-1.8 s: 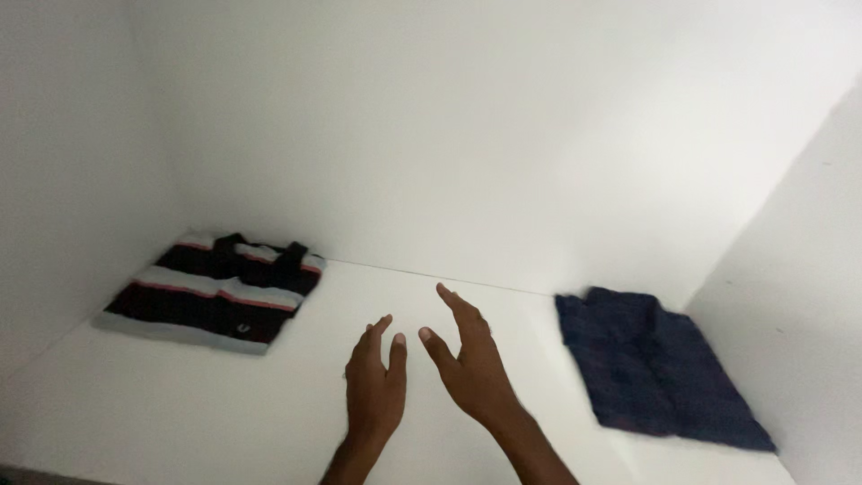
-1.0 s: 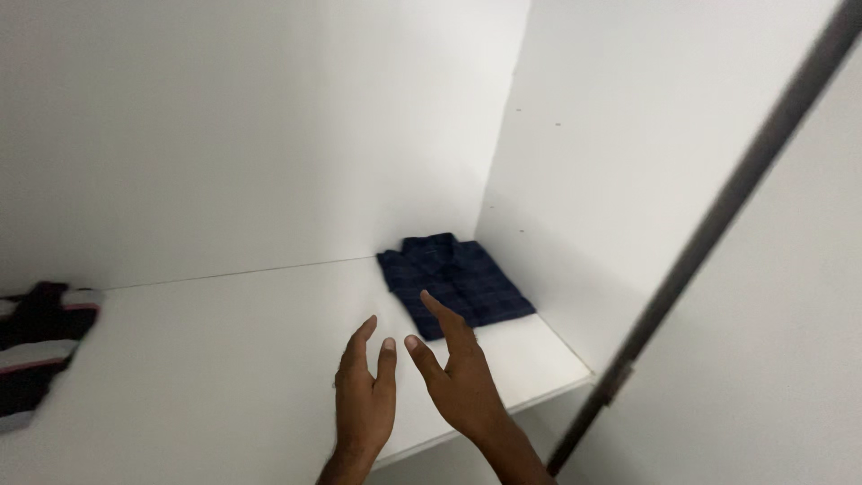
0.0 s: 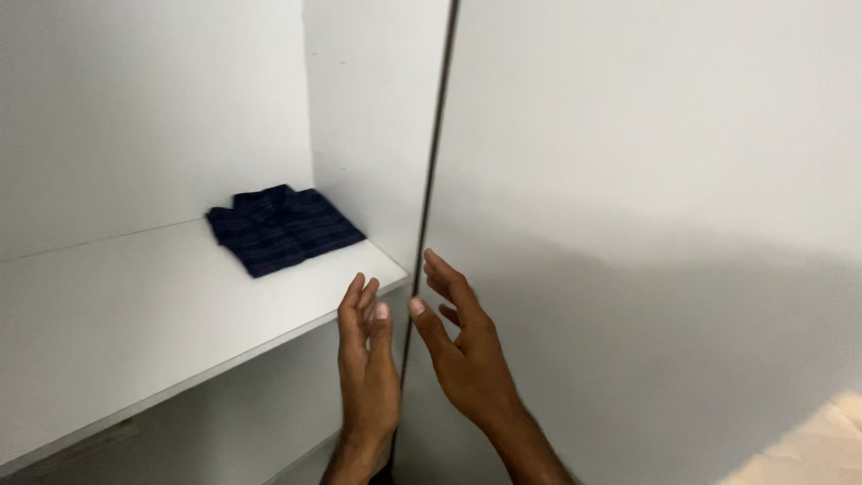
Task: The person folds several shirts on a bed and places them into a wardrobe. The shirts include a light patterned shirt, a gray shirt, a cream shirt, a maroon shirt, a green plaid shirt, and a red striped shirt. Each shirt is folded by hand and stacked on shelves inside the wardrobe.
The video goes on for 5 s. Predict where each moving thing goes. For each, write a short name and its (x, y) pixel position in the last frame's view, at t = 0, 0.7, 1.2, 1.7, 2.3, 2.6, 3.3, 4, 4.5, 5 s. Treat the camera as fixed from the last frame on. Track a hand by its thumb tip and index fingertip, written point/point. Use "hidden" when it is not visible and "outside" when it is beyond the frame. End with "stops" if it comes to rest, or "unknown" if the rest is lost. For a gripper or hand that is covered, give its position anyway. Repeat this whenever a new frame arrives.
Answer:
left hand: (380, 306)/(361, 277) (585, 415)/(569, 367) outside outside outside outside outside outside outside outside
right hand: (414, 303)/(428, 257) (668, 427)/(676, 363) outside outside outside outside outside outside outside outside

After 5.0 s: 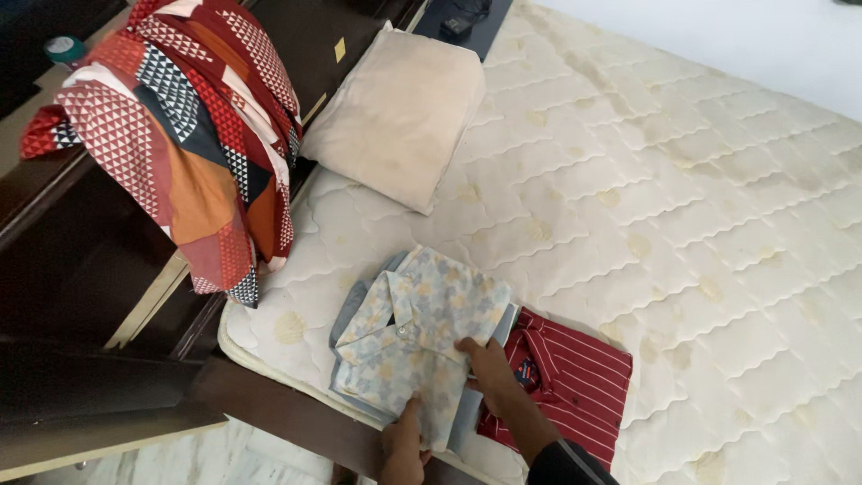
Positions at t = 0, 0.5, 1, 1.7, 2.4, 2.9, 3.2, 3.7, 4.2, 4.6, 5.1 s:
light floral patterned shirt: (422, 342) (422, 337) (433, 328) (412, 303) (327, 278) (171, 378) outside outside hidden hidden hidden
left hand: (415, 395)/(416, 422) (409, 377)/(352, 392) (421, 342)/(363, 299) (331, 348)/(233, 277) (195, 281)/(210, 266) outside outside unknown
right hand: (459, 341)/(463, 340) (469, 321)/(465, 327) (478, 301)/(445, 298) (506, 217)/(443, 213) (408, 235)/(388, 198) (214, 326)/(186, 264) outside unknown

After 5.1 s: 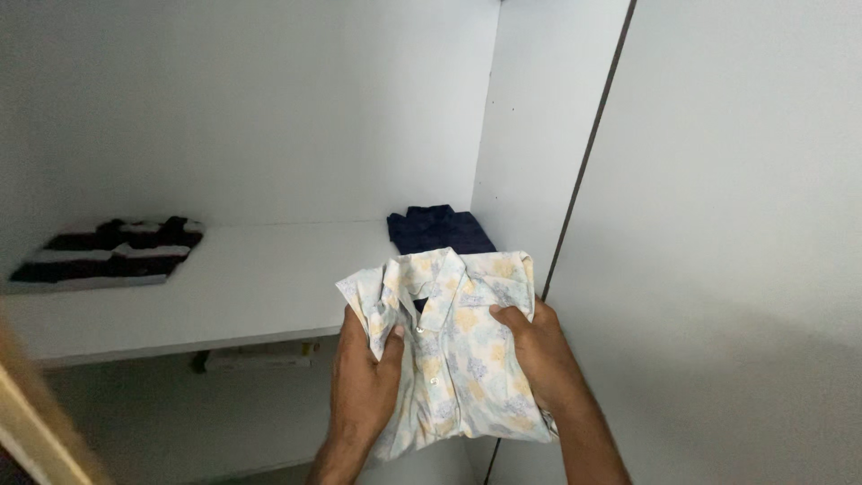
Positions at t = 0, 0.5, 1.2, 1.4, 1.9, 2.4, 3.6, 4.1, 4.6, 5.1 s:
light floral patterned shirt: (448, 350) (345, 135) (376, 112) (389, 117) (416, 127) (422, 163) (416, 152) stops
left hand: (396, 330)/(373, 300) (365, 210)/(354, 190) (386, 193)/(379, 184) (388, 191)/(383, 185) (397, 186)/(392, 185) (401, 213)/(397, 216) (443, 231)/(432, 216) (443, 231)/(431, 216) (437, 236)/(425, 222) (428, 223)/(421, 222)
right hand: (494, 310)/(489, 305) (448, 209)/(448, 208) (451, 187)/(453, 195) (451, 186)/(449, 195) (461, 175)/(466, 181) (469, 202)/(477, 197) (437, 223)/(450, 213) (436, 220)/(450, 211) (437, 220)/(448, 218) (434, 195)/(441, 196)

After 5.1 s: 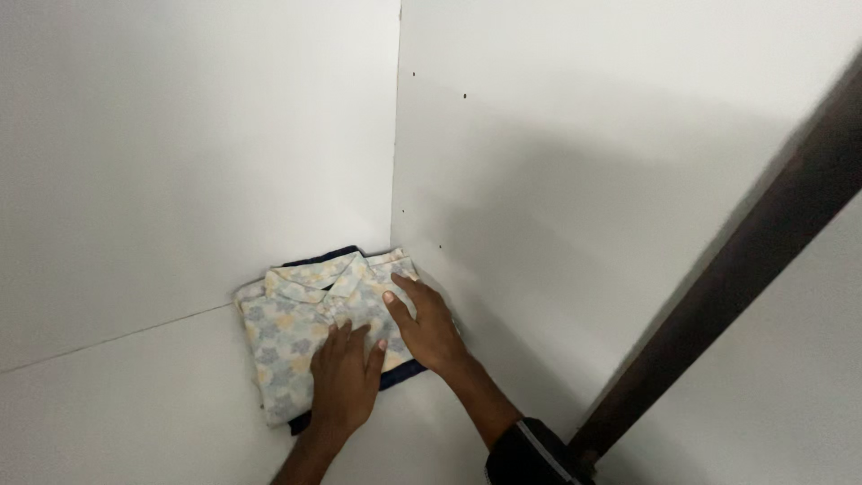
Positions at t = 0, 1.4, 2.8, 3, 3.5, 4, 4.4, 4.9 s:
left hand: (382, 343)/(363, 326) (400, 396)/(373, 340) outside outside outside outside unknown
right hand: (388, 297)/(396, 279) (397, 353)/(422, 317) outside unknown

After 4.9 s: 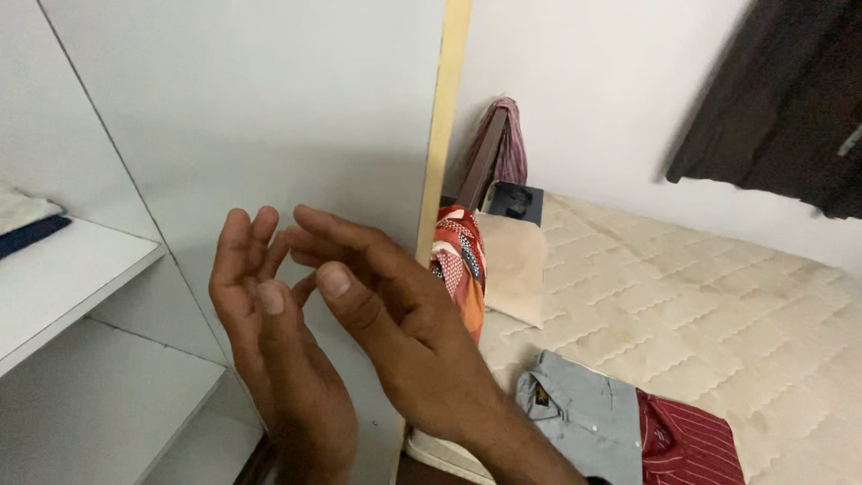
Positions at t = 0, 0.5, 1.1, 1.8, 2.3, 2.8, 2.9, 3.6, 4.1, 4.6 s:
gray button-up shirt: (589, 418) (589, 418) (589, 418) (589, 418) (589, 418) (589, 418) (589, 418) (598, 375) stops
left hand: (271, 282)/(238, 220) (322, 279)/(275, 222) (643, 353)/(619, 304) (631, 391)/(604, 349) (623, 397)/(586, 367) (585, 411)/(550, 399) (578, 424)/(541, 416) (580, 463)/(573, 480) (577, 462)/(573, 484) (577, 467)/outside
right hand: (333, 274)/(305, 219) (393, 296)/(350, 241) (629, 338)/(592, 303) (694, 383)/(677, 359) (657, 378)/(647, 364) (614, 370)/(604, 359) (609, 372)/(599, 359) (600, 401)/(598, 372) (598, 394)/(613, 376) (600, 388)/(593, 393)

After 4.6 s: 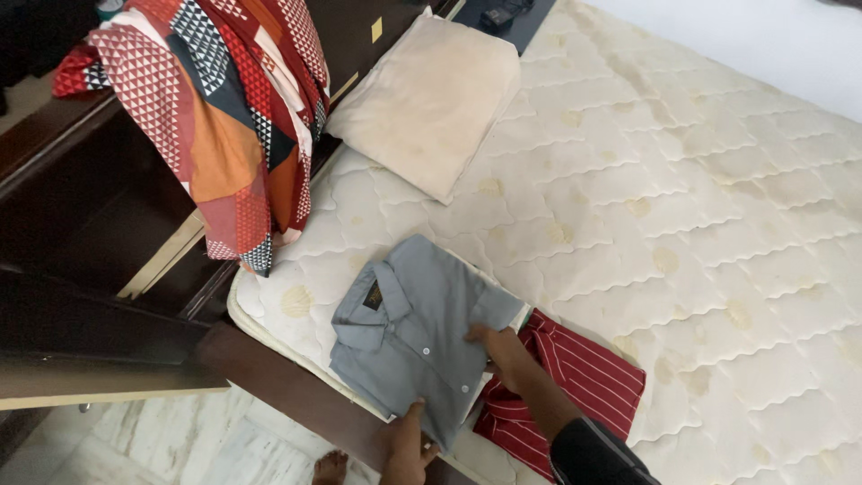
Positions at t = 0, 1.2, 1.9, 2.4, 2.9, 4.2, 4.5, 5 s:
gray button-up shirt: (424, 337) (433, 325) (466, 200) (301, 133) (154, 245) outside outside outside
left hand: (420, 403)/(412, 417) (396, 350)/(392, 328) (373, 240)/(392, 209) outside/(51, 105) outside unknown
right hand: (467, 334)/(470, 330) (490, 335)/(469, 307) (618, 164)/(560, 123) outside outside/(121, 88) unknown

